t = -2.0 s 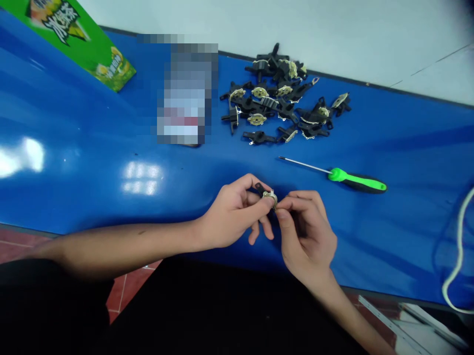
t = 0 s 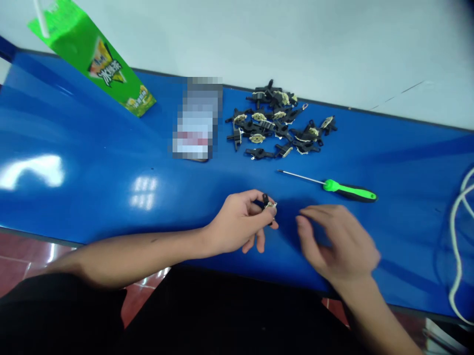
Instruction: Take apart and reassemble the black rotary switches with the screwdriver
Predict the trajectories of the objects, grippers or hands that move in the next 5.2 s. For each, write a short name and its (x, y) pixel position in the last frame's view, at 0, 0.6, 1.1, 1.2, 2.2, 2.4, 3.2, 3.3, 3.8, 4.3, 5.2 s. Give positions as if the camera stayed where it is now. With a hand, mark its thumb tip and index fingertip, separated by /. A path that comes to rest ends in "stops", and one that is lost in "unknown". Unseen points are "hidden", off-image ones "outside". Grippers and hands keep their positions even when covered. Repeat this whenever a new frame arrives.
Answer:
green and black screwdriver: (332, 186) (341, 192) (332, 212) (334, 211) (326, 210) (332, 211) (320, 213) (318, 213) (319, 210) (319, 210) (318, 204)
black rotary switch: (267, 204) (258, 184) (261, 185) (261, 184) (258, 183) (258, 184) (256, 181) (254, 177) (255, 175) (256, 177) (248, 170)
left hand: (283, 209)/(273, 210) (261, 187)/(267, 181) (261, 185)/(270, 177) (262, 186)/(270, 177) (259, 182)/(264, 173) (260, 184)/(264, 173) (257, 180)/(260, 167) (255, 177)/(260, 163) (257, 175)/(261, 162) (260, 175)/(263, 162) (252, 171)/(253, 158)
right hand: (297, 214)/(297, 213) (340, 201)/(341, 190) (338, 217)/(345, 201) (337, 216)/(348, 202) (338, 227)/(358, 217) (362, 223)/(369, 204) (335, 227)/(336, 215) (332, 231)/(343, 219) (342, 222)/(339, 215) (334, 222)/(327, 215) (324, 207)/(325, 201)

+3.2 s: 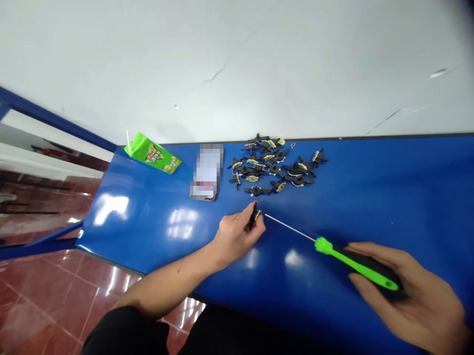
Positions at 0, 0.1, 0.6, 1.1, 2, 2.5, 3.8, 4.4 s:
green and black screwdriver: (327, 248) (323, 247) (324, 246) (324, 245) (314, 239) (310, 240) (308, 232) (307, 237)
black rotary switch: (256, 215) (253, 212) (252, 211) (252, 213) (246, 206) (243, 197) (240, 199) (241, 202)
left hand: (256, 214)/(258, 202) (253, 212)/(257, 199) (254, 211)/(256, 199) (255, 211)/(257, 199) (249, 207)/(250, 196) (249, 194)/(245, 194) (251, 196)/(240, 196) (250, 198)/(237, 197)
right hand: (347, 265)/(345, 250) (343, 270)/(350, 255) (349, 259)/(345, 250) (339, 258)/(334, 250) (317, 242)/(321, 234) (317, 246)/(312, 242) (333, 244)/(326, 231) (319, 252)/(324, 243)

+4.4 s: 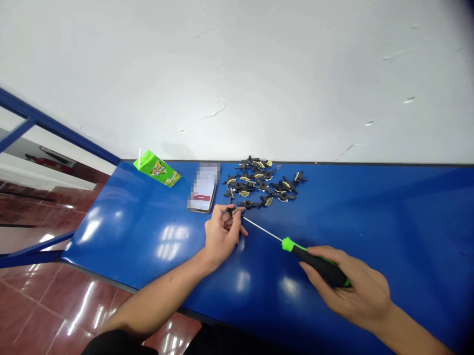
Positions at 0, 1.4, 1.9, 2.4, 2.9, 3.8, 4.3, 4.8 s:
green and black screwdriver: (290, 246) (288, 252) (293, 258) (290, 266) (290, 271) (348, 224) (355, 198) (358, 199)
black rotary switch: (234, 214) (232, 219) (232, 223) (232, 222) (236, 224) (267, 211) hidden hidden
black rotary switch: (298, 177) (298, 177) (298, 177) (298, 177) (298, 177) (298, 177) (298, 177) (293, 191)
left hand: (242, 210)/(231, 210) (240, 218)/(231, 218) (236, 224)/(231, 225) (235, 225)/(228, 227) (239, 228)/(233, 230) (271, 217)/(266, 196) (300, 183)/(295, 177) (311, 191)/(305, 186)
right hand: (302, 260)/(305, 252) (291, 254)/(285, 260) (294, 258)/(288, 264) (289, 271)/(282, 260) (283, 281)/(287, 271) (337, 227)/(351, 220) (352, 196)/(352, 195) (353, 201)/(350, 195)

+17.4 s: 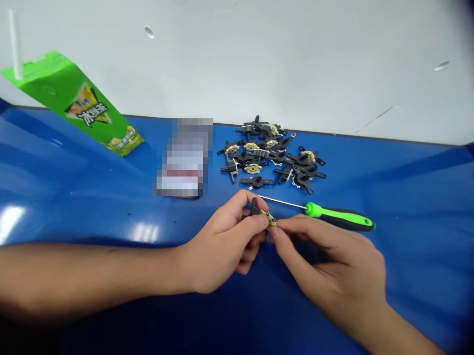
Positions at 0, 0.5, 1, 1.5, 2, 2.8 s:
left hand: (272, 217)/(265, 217) (288, 227)/(267, 226) (284, 220)/(265, 230) (286, 218)/(265, 230) (296, 214)/(271, 230) (297, 214)/(272, 228)
right hand: (277, 226)/(270, 239) (280, 219)/(277, 230) (281, 223)/(276, 236) (282, 234)/(282, 246) (284, 227)/(280, 248) (290, 225)/(280, 251)

